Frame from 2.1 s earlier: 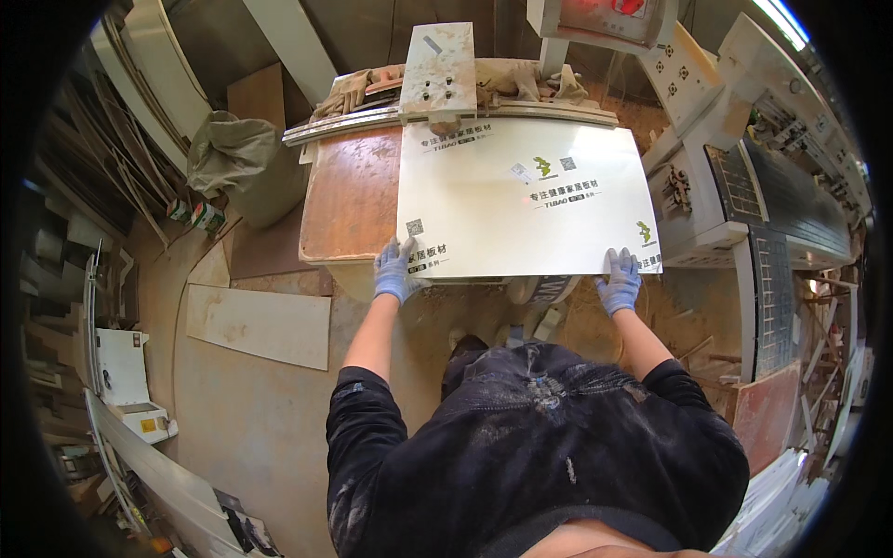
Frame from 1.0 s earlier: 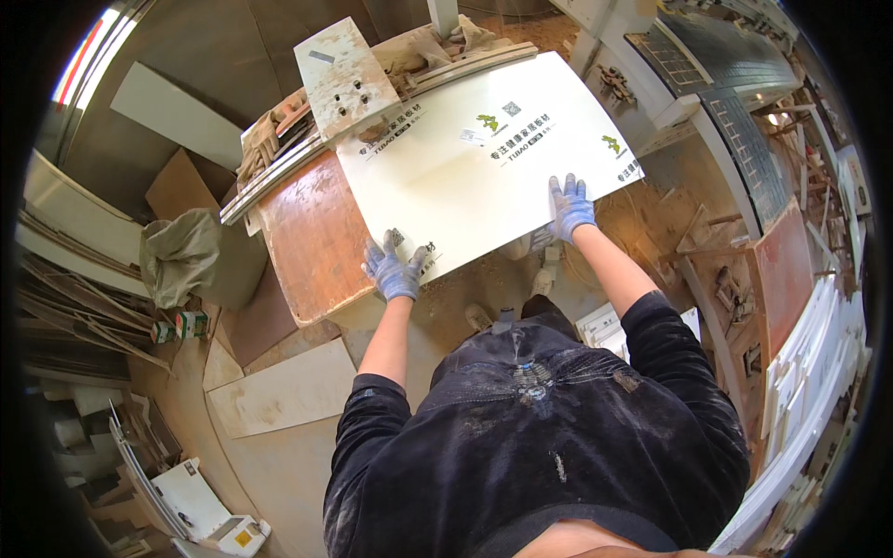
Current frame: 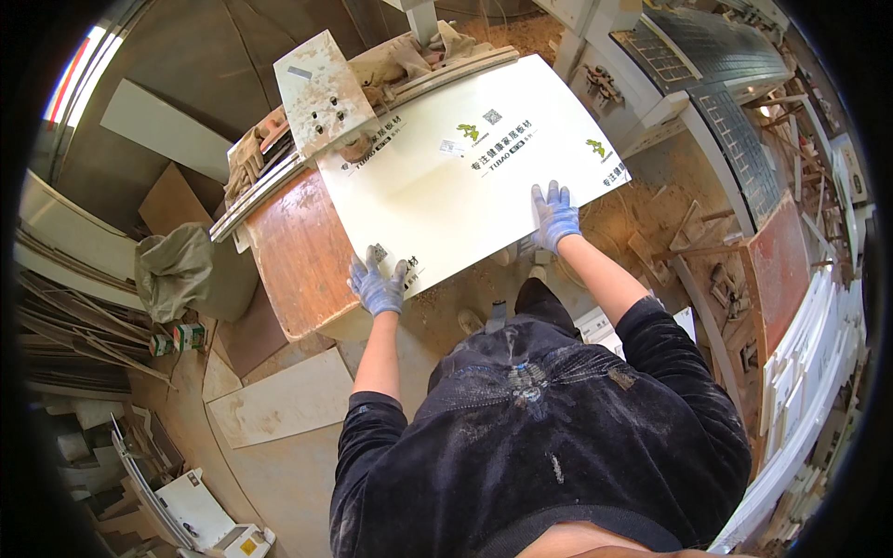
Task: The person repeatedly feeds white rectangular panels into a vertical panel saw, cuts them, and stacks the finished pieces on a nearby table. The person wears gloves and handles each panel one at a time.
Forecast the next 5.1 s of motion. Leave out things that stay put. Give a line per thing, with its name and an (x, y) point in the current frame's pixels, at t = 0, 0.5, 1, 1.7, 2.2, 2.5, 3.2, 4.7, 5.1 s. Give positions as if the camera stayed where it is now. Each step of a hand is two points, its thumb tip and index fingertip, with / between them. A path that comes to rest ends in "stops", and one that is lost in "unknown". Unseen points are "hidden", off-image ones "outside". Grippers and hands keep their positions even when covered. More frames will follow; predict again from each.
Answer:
wide white printed panel: (467, 167) (469, 165) (470, 164) (470, 165) (469, 166) (472, 168) (462, 173) (328, 243) (330, 244)
left hand: (405, 264)/(370, 248) (405, 262)/(370, 246) (405, 260)/(371, 245) (407, 258)/(373, 244) (408, 259)/(374, 243) (408, 258)/(373, 243) (382, 291)/(358, 311) (345, 309)/(352, 314) (344, 308)/(348, 311)
right hand: (537, 233)/(538, 185) (537, 232)/(538, 184) (536, 230)/(539, 183) (539, 228)/(540, 182) (538, 229)/(541, 180) (546, 212)/(551, 177) (582, 161)/(593, 147) (446, 247)/(456, 200) (467, 266)/(462, 228)

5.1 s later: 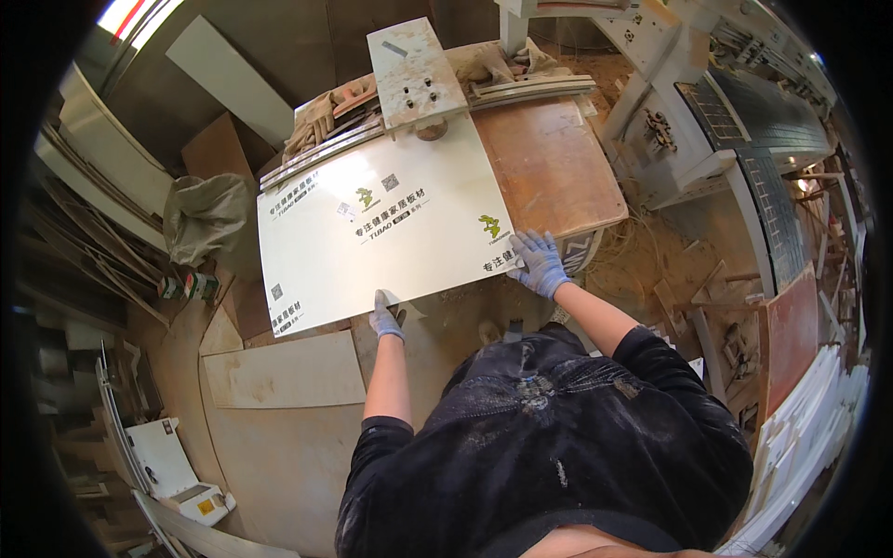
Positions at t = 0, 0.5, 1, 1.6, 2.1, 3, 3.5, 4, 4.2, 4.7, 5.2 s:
wide white printed panel: (381, 223) (380, 225) (376, 224) (374, 223) (375, 221) (374, 214) (376, 215) (389, 219) (425, 251) (484, 278) (529, 324)
left hand: (378, 290)/(380, 295) (374, 290)/(377, 295) (371, 290)/(373, 294) (369, 287)/(373, 292) (368, 285)/(373, 290) (369, 280)/(373, 286) (369, 279)/(377, 284) (284, 323)/(292, 322) (299, 321)/(304, 323) (342, 240)/(349, 237) (469, 220)/(467, 223)

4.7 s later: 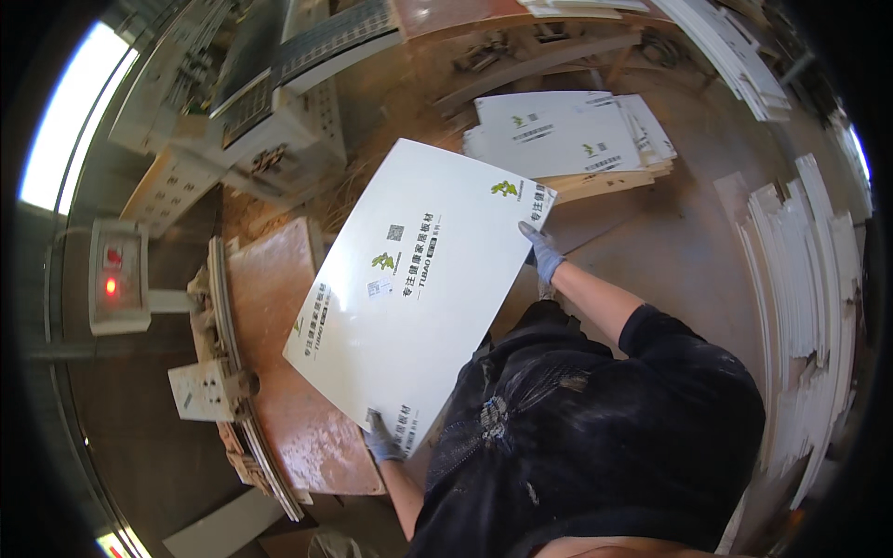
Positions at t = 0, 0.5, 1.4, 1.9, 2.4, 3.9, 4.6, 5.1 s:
wide white printed panel: (419, 286) (463, 244) (487, 166) stops
smaller white printed panel: hidden hidden outside outside outside (433, 185) (362, 288) (300, 300)
left hand: (368, 406)/(369, 401) (361, 300)/(365, 301) (407, 271)/(407, 272) (453, 300)/(451, 304) (461, 316)/(455, 315) (440, 227)/(441, 217) (400, 315)/(401, 320) (382, 337)/(362, 359)
right hand: (518, 225)/(516, 224) (545, 233)/(549, 232) (512, 113)/(509, 117) outside outside (546, 167)/(546, 161) (398, 194)/(401, 197) (325, 218)/(322, 204)

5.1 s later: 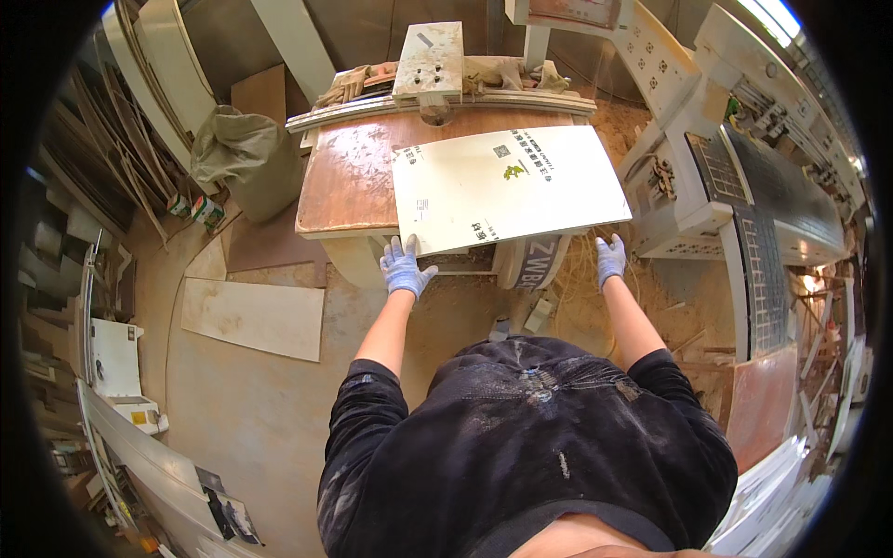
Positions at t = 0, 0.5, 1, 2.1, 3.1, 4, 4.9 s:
smaller white printed panel: (508, 186) (500, 156) (496, 149) (493, 146) (493, 142) (491, 138) (486, 137)
left hand: (433, 269)/(410, 236) (418, 223)/(405, 190) (419, 208)/(407, 175) (405, 221)/(399, 196) (402, 219)/(396, 195) (400, 217)/(395, 193) (401, 211)/(398, 191)
right hand: (597, 235)/(612, 233) (561, 213)/(580, 204) (553, 207)/(579, 199) (516, 225)/(544, 195) unknown

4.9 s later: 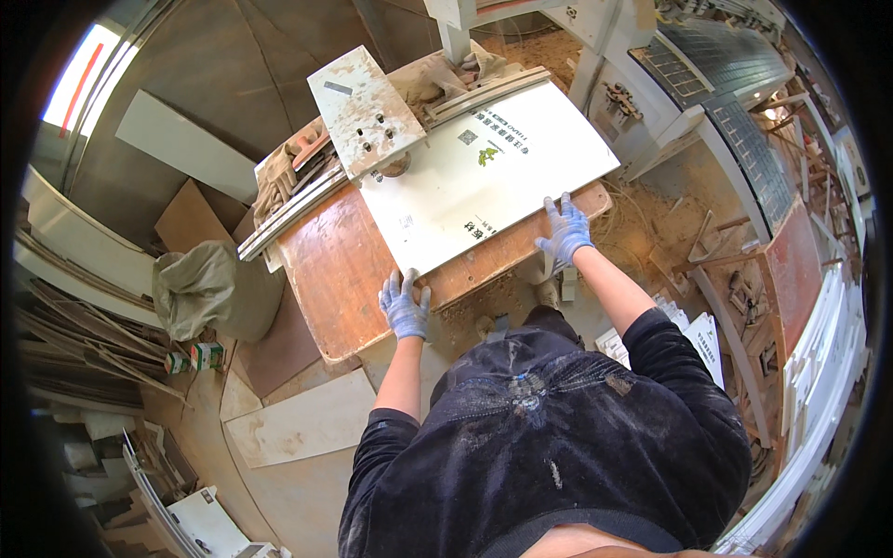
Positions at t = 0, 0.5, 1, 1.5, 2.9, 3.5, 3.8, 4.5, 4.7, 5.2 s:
smaller white printed panel: (484, 177) (487, 176) (486, 173) (405, 222) (373, 240) stops
left hand: (428, 291)/(412, 272) (429, 290)/(409, 274) (428, 289)/(403, 278) (341, 324)/(314, 331) (426, 278)/(405, 257) unknown
right hand: (540, 240)/(551, 197) (578, 188)/(597, 166) (596, 168)/(606, 157) (529, 227)/(537, 198) (498, 264)/(494, 231) (499, 268)/(492, 233) unknown

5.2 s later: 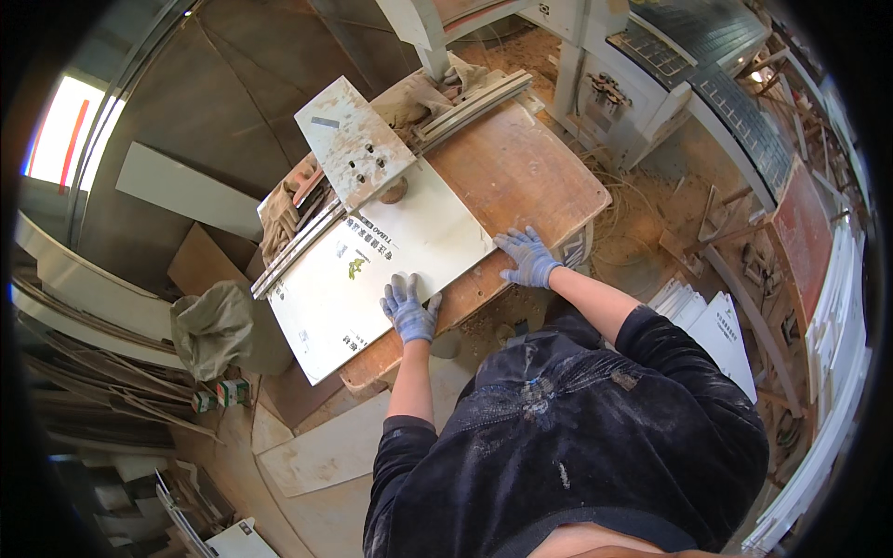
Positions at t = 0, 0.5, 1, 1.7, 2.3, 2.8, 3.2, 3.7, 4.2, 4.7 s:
smaller white printed panel: (375, 266) (372, 268) (372, 271) (410, 310) (648, 420) (713, 422) (728, 389) (741, 384) stops
long white printed panel: hidden hidden hidden (846, 336) (846, 336) (846, 336) (846, 336) (846, 336) (848, 334) (818, 398)
left hand: (439, 296)/(414, 277) (440, 295)/(413, 276) (350, 330)/(322, 328) (360, 335)/(371, 329) (514, 389)/(528, 381) (679, 394)/(678, 387) (691, 351)/(685, 336) (661, 372)/(665, 358) (616, 425)/(611, 420) (762, 382)/(755, 375)
right hand: (503, 274)/(498, 239) (507, 271)/(500, 239) (540, 295)/(544, 272) (421, 326)/(423, 322) (614, 416)/(602, 406) (623, 488)/(616, 479) (639, 475)/(631, 472) (770, 411)/(765, 408) (824, 347)/(818, 343) (759, 450)/(757, 445)

